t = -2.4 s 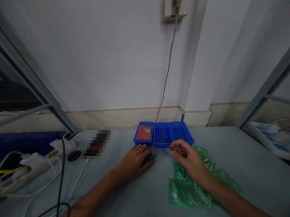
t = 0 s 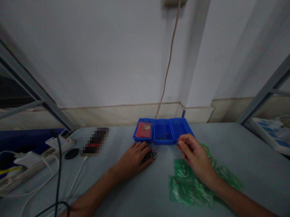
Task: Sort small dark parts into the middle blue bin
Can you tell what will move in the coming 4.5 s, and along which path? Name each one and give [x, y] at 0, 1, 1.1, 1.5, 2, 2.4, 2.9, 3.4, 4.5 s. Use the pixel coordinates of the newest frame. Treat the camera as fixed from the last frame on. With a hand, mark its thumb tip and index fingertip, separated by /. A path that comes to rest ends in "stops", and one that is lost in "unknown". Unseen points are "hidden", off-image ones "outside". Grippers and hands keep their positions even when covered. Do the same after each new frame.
small dark metal part: [178, 144] [161, 158] [165, 158] [168, 154] [173, 148] [178, 146] [174, 145] [171, 148] [173, 145]
right hand: [177, 141]/[177, 145] [164, 165]/[159, 156] [165, 162]/[165, 161] [169, 149]/[173, 157] [174, 149]/[171, 147] [177, 140]/[173, 143] [175, 145]/[172, 143] [172, 149]/[171, 144] [174, 146]/[174, 138]

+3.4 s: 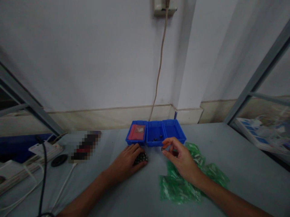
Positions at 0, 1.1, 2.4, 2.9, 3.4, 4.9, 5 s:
small dark metal part: [163, 149] [164, 146] [171, 142] [168, 142] [167, 146] [164, 153] [164, 153]
right hand: [163, 150]/[163, 144] [165, 147]/[165, 139] [170, 137]/[169, 139] [167, 141]/[166, 139] [166, 142]/[164, 145] [162, 149]/[161, 153] [162, 149]/[161, 153]

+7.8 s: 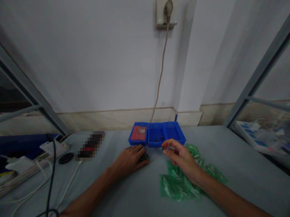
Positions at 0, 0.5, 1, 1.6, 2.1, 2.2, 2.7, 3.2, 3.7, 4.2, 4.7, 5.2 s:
right hand: [163, 148]/[163, 147] [165, 145]/[161, 147] [164, 149]/[164, 146] [165, 148]/[164, 145] [165, 148]/[164, 146] [165, 146]/[164, 146] [166, 145]/[164, 148] [163, 149]/[164, 148] [165, 145]/[165, 146] [167, 142]/[165, 147] [167, 142]/[164, 148] [163, 147]/[164, 148]

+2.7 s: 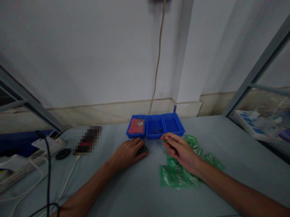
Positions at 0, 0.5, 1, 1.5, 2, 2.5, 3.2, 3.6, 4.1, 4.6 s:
small dark metal part: [165, 141] [162, 141] [163, 139] [166, 140] [166, 140] [162, 139] [166, 136] [168, 136] [164, 137] [167, 138]
right hand: [164, 137]/[162, 140] [162, 142]/[162, 141] [164, 138]/[163, 138] [166, 134]/[164, 139] [165, 134]/[163, 140] [162, 140]/[163, 140] [166, 134]/[163, 135] stops

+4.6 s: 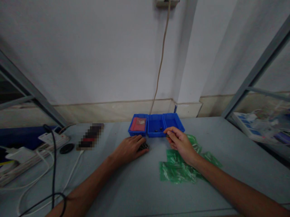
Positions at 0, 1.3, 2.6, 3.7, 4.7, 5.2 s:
right hand: [166, 131]/[164, 133] [162, 138]/[163, 134] [165, 138]/[163, 135] [163, 138]/[161, 133] [168, 131]/[164, 132] [164, 140]/[160, 138]

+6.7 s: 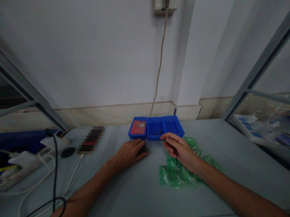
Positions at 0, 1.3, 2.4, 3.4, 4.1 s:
right hand: [165, 138]/[162, 139] [166, 136]/[164, 138] [163, 146]/[160, 145] [164, 138]/[161, 139] [165, 137]/[161, 137]

